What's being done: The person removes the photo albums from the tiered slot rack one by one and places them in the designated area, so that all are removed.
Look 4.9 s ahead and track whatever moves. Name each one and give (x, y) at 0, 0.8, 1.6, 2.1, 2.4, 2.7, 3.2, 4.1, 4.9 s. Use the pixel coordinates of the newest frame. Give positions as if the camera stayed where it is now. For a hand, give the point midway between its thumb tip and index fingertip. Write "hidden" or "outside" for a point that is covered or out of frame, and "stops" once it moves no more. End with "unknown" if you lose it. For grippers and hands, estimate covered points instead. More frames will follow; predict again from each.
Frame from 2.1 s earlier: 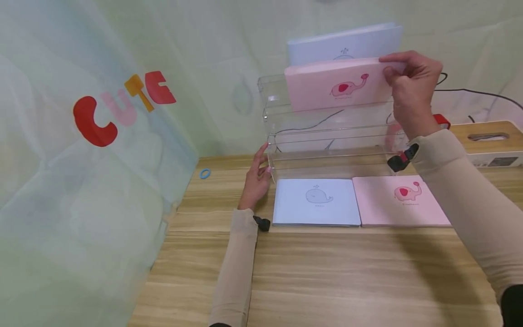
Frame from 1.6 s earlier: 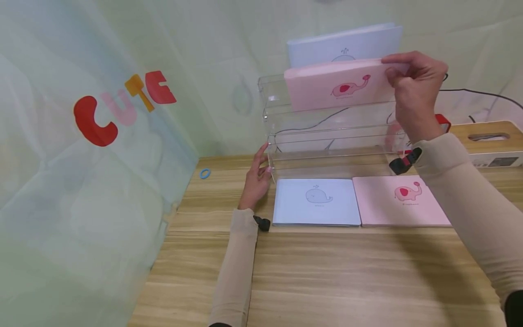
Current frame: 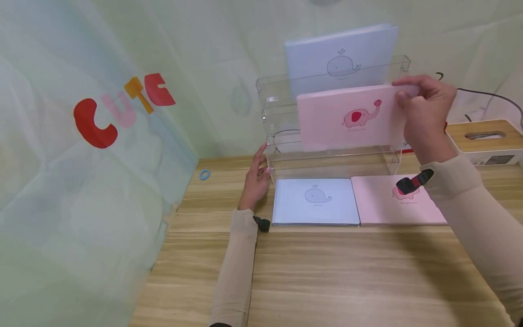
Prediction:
pink elephant photo album: (355, 117) (353, 139) (346, 164) (342, 179) (338, 189) (336, 199) (331, 215) (325, 237) (321, 251)
right hand: (385, 86) (387, 111) (377, 135) (370, 150) (364, 160) (360, 168) (353, 183) (342, 205) (338, 218)

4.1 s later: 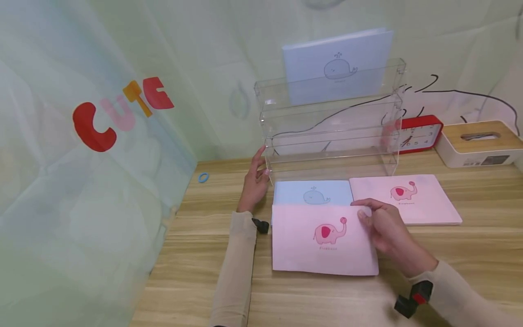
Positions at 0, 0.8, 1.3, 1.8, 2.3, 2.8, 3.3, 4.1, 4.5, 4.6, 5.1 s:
pink elephant photo album: (324, 238) (320, 253) stops
right hand: (340, 206) (336, 219) (332, 224) (331, 222) (334, 223) (340, 220) (342, 212) (361, 170) (372, 150) (375, 144) (388, 111)

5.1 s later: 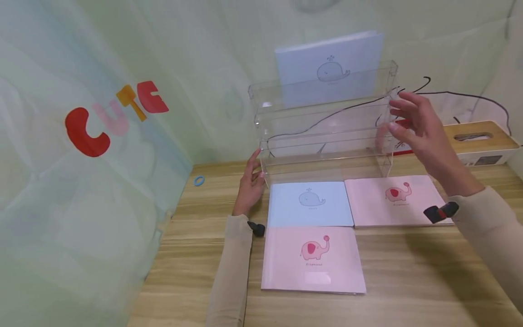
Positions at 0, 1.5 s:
right hand: (380, 113) (374, 54)

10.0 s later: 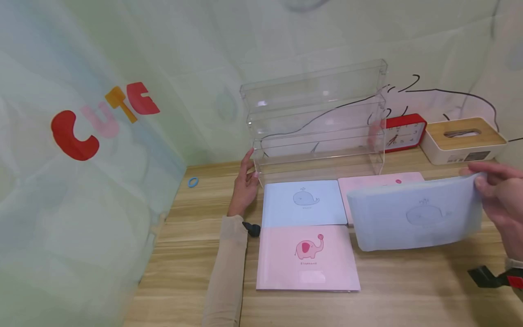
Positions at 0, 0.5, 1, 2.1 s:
blue whale photo album: (418, 214) hidden hidden (413, 254)

